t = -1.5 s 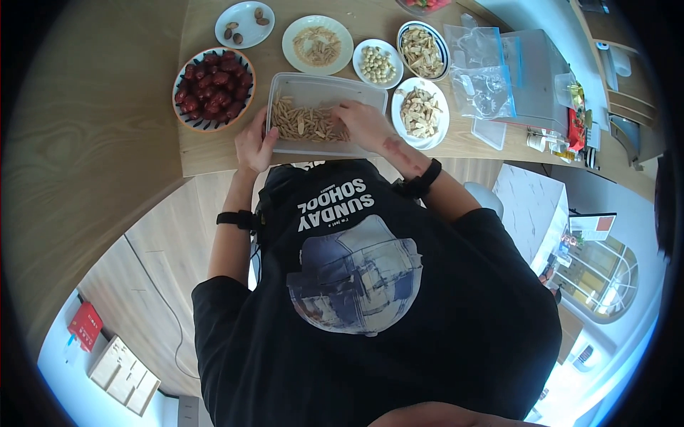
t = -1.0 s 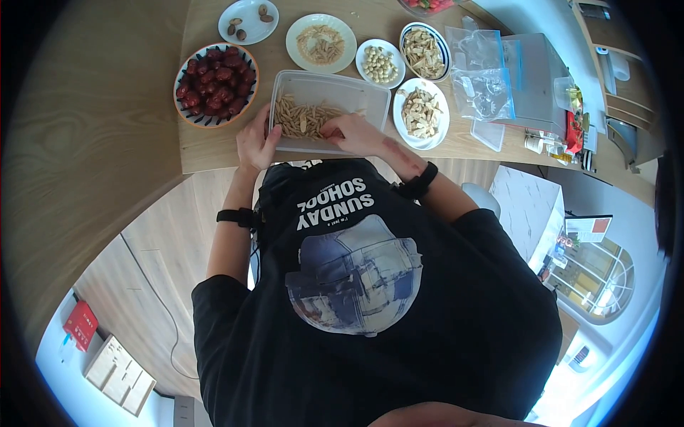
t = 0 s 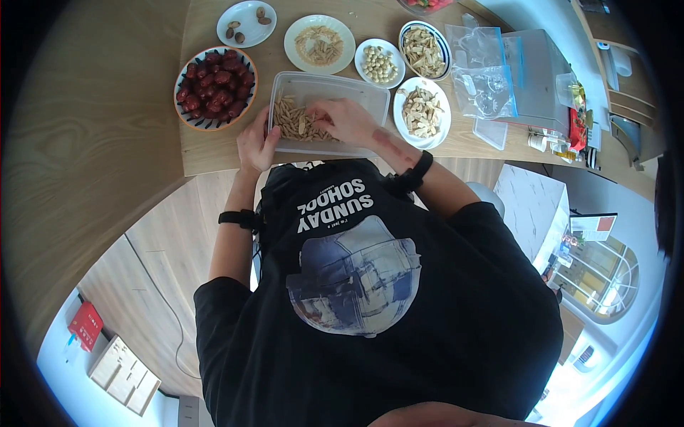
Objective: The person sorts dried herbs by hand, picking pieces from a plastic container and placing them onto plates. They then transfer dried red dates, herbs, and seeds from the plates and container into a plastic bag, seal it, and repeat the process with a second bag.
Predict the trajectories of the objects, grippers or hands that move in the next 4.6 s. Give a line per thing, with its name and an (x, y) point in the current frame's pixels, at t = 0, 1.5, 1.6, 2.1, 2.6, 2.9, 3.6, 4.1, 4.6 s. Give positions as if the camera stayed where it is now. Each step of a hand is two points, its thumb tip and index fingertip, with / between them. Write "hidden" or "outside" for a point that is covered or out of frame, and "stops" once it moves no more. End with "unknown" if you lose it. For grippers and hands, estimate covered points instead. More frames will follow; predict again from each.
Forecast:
pale dried herb slice: (301, 127) (437, 116) (440, 116) hidden hidden hidden hidden hidden hidden
left hand: (279, 127)/(271, 105) (281, 139)/(275, 114) (281, 142)/(276, 113) (280, 153)/(275, 109) (280, 152)/(275, 109) stops
right hand: (318, 124)/(315, 117) (443, 108)/(435, 108) (445, 109)/(439, 108) (428, 104)/(421, 98) (350, 135)/(344, 129) (321, 130)/(311, 128) (342, 137)/(340, 136) (333, 143)/(324, 143) (336, 155)/(334, 150)

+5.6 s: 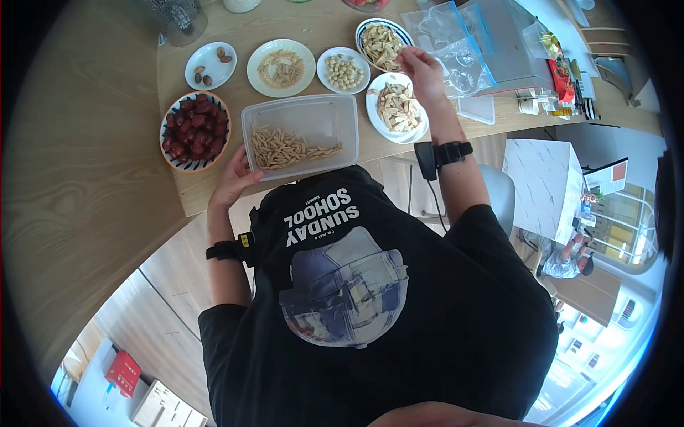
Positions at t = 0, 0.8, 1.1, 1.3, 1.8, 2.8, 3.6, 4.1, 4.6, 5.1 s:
bunch of thin tan herb sticks: (284, 149) (284, 149) (275, 144) (267, 144) (265, 145) (279, 136) (269, 142) (258, 142) (256, 145) (267, 155)
right hand: (407, 50)/(403, 48) (328, 146)/(326, 138) (299, 144)/(291, 136) (277, 134)/(273, 133) (261, 127)/(253, 136) (289, 109)/(279, 122) (296, 143)/(291, 146) (262, 127)/(256, 137) (271, 127)/(260, 126) (259, 142)/(257, 152)

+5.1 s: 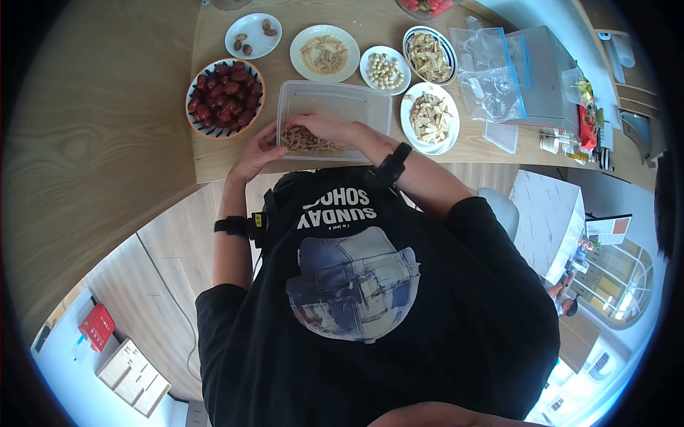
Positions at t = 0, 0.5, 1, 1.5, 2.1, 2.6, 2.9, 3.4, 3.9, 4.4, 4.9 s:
clear rectangular plastic container: (333, 121) (333, 119) (333, 120) (334, 123) (334, 119) (333, 118) (333, 118) (333, 119) (331, 110) (334, 113) (343, 132)
bunch of thin tan herb sticks: (308, 139) (315, 132) (307, 140) (307, 140) (307, 140) (310, 134) (297, 134) (309, 131) (314, 120) (342, 105) (331, 124)
left hand: (285, 150)/(284, 119) (285, 149)/(285, 117) (286, 150)/(284, 120) (286, 151)/(286, 120) (287, 150)/(285, 118) (286, 149)/(284, 118) (285, 148)/(281, 118) (286, 148)/(283, 118) (278, 146)/(282, 120) (270, 139)/(275, 117) (288, 183)/(285, 143)
right hand: (290, 122)/(285, 132) (314, 112)/(304, 117) (305, 142)/(297, 139) (308, 150)/(307, 147) (397, 67)/(402, 57) (325, 129)/(324, 116) (291, 121)/(284, 125) (313, 110)/(302, 114) (419, 96)/(426, 78) (392, 118)/(377, 111) (410, 114)/(390, 99)

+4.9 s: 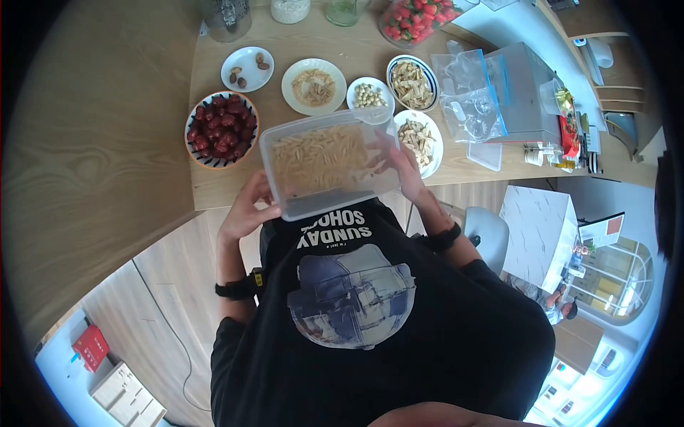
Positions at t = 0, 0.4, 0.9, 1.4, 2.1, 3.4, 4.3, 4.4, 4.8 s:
clear rectangular plastic container: (331, 162) (299, 138) (347, 132) (372, 63) (338, 67) (339, 125) (318, 157) stops
bunch of thin tan herb sticks: (321, 156) (298, 142) (341, 141) (357, 75) (314, 84) (309, 86) stops
left hand: (282, 210)/(279, 174) (231, 194)/(233, 148) (266, 180)/(264, 162) (269, 168)/(260, 179) (267, 169)/(259, 181) (266, 171)/(259, 181) (270, 177)/(266, 175) (269, 175)/(265, 173) (277, 175)/(262, 171)
right hand: (393, 142)/(374, 129) (378, 123)/(360, 104) (398, 136)/(390, 128) (385, 89)/(426, 74) (347, 104)/(381, 63) (402, 134)/(384, 127) (363, 167)/(363, 158) (363, 169)/(361, 160) (366, 169)/(364, 151)

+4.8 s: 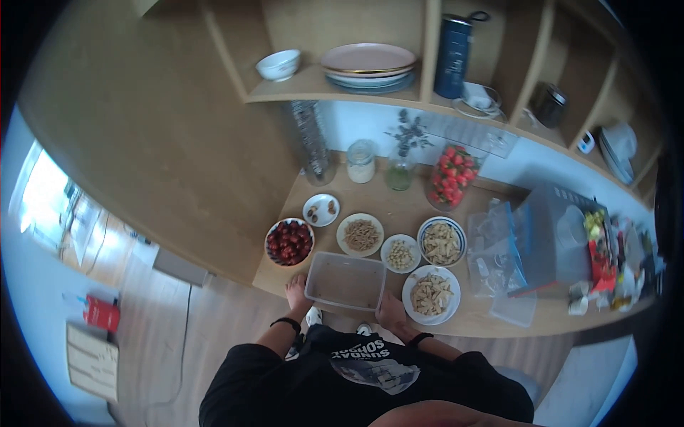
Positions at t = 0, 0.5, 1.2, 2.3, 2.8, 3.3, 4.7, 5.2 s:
clear zip bag with blue seal: (496, 271) (496, 271) (496, 271) (496, 271) (487, 276) (484, 277) (346, 283) (345, 286)
left hand: (316, 288)/(307, 281) (314, 288)/(305, 282) (317, 293)/(317, 275) (318, 282)/(314, 277) (311, 288)/(308, 287) (304, 299)/(298, 302) (295, 285)/(304, 272) (318, 295)/(309, 267)
right hand: (380, 304)/(382, 290) (382, 303)/(385, 289) (382, 304)/(385, 295) (461, 287)/(465, 281) (503, 273)/(519, 261) (498, 280)/(513, 271) (379, 288)/(372, 273) (349, 302)/(345, 285)

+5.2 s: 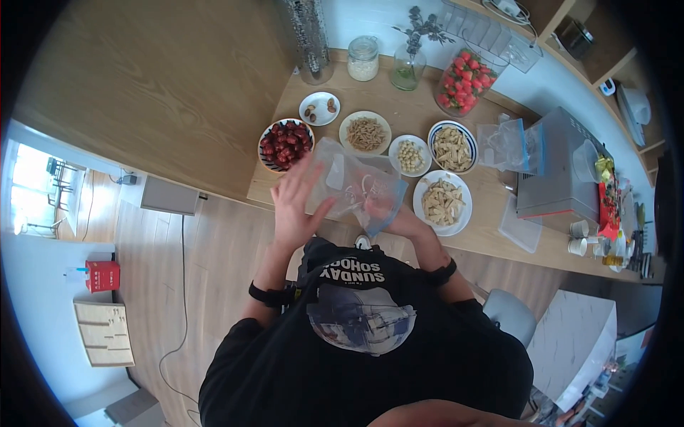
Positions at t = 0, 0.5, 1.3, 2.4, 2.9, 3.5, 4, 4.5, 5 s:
clear zip bag with blue seal: (356, 188) (320, 202) (270, 212) (270, 199) (269, 185) (276, 186) (270, 197) stops
dried red date: hidden hidden hidden (275, 152) (247, 150) (272, 198) (275, 198) stops
left hand: (330, 198)/(319, 163) (305, 197)/(299, 182) (246, 216)/(248, 210) (247, 203)/(250, 198) (250, 200)/(253, 195) (255, 202)/(260, 200) (247, 213)/(252, 211) stops
right hand: (364, 206)/(356, 186) (314, 192)/(307, 198) (286, 144)/(291, 130) (277, 159)/(274, 148) (248, 155)/(244, 141) (285, 150)/(284, 141) (285, 172)/(289, 150) (288, 166)/(286, 151) (287, 162)/(288, 149)

